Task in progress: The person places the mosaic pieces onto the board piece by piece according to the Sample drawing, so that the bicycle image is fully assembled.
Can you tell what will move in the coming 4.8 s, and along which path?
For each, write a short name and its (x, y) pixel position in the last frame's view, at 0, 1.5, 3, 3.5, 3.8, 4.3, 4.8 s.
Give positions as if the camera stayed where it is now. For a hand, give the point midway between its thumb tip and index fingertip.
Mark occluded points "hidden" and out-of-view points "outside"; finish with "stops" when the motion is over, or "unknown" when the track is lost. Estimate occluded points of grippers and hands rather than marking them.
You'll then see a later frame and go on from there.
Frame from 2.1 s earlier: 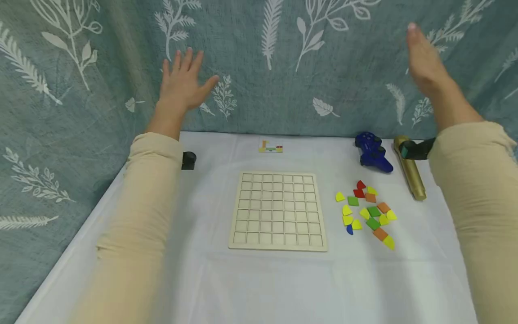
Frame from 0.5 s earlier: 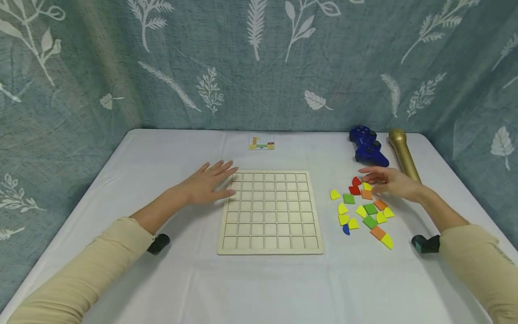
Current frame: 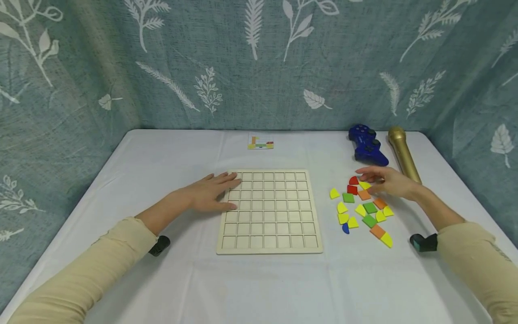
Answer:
yellow quarter-circle mosaic piece: (365, 185) (321, 167) (264, 187) (263, 188) stops
right hand: (349, 181) (308, 167) (253, 185) (252, 186) (253, 188) (254, 183) (304, 160)

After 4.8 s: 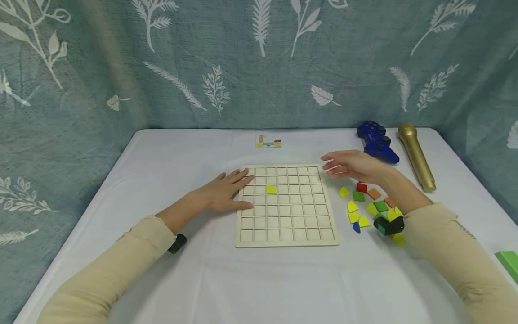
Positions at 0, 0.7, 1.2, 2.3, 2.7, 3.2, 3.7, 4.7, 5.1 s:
orange square mosaic piece: (374, 193) (374, 193) (374, 194) (363, 178) (340, 176) (307, 181) (277, 184) (266, 187) (265, 186)
right hand: (313, 158) (356, 174) (354, 188) (349, 175) (329, 173) (297, 177) (267, 180) (255, 182) (255, 183)

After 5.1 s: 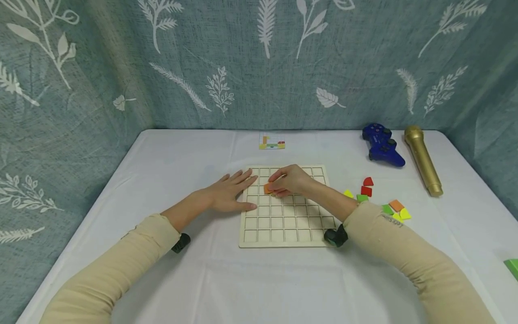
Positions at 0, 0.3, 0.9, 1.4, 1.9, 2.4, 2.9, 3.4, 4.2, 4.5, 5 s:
orange square mosaic piece: (396, 205) (396, 205) (396, 205) (396, 205) (396, 205) (396, 205) (396, 205) (396, 205) (395, 199) (397, 194) (387, 186)
right hand: (258, 184) (257, 186) (255, 181) (258, 181) (293, 167) (340, 160) (365, 171) (376, 191) (375, 194) (374, 193) (370, 183)

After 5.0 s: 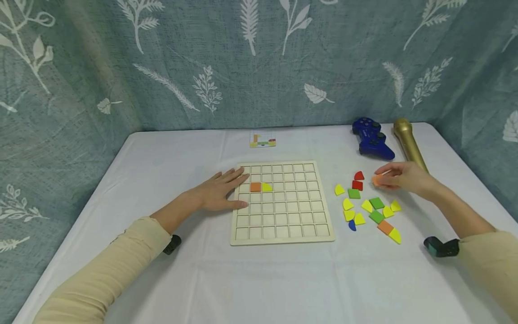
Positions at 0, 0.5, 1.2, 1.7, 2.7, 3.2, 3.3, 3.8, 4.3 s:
orange square mosaic piece: (377, 180) (347, 176) (292, 187) (270, 194) (256, 197) stops
right hand: (361, 177) (334, 173) (282, 184) (260, 189) (248, 192) (248, 187) (249, 187) (276, 183) (314, 176)

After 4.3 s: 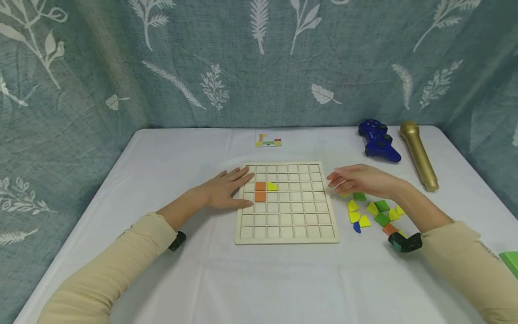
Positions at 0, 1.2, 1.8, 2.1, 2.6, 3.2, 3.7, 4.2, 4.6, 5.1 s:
orange square mosaic piece: (390, 230) (390, 230) (389, 230) (388, 234) (389, 234) (386, 229) (376, 211) (335, 196) (306, 197) (287, 190)
right hand: (319, 176) (376, 206) (374, 220) (371, 226) (370, 231) (367, 228) (361, 208) (325, 195) (296, 194) (277, 186)

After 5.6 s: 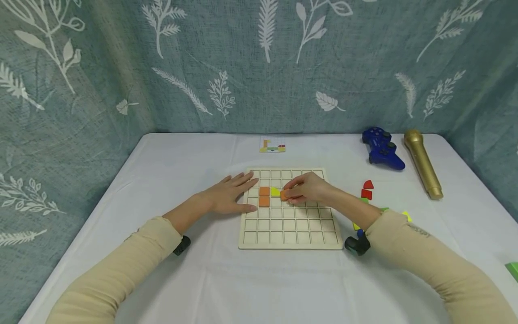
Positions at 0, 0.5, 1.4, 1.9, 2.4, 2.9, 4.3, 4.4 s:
orange square mosaic piece: (285, 195) (276, 205) (264, 212) stops
right hand: (274, 191) (268, 200) (257, 209) (258, 204) (259, 202) (278, 203) (380, 210) (383, 215)

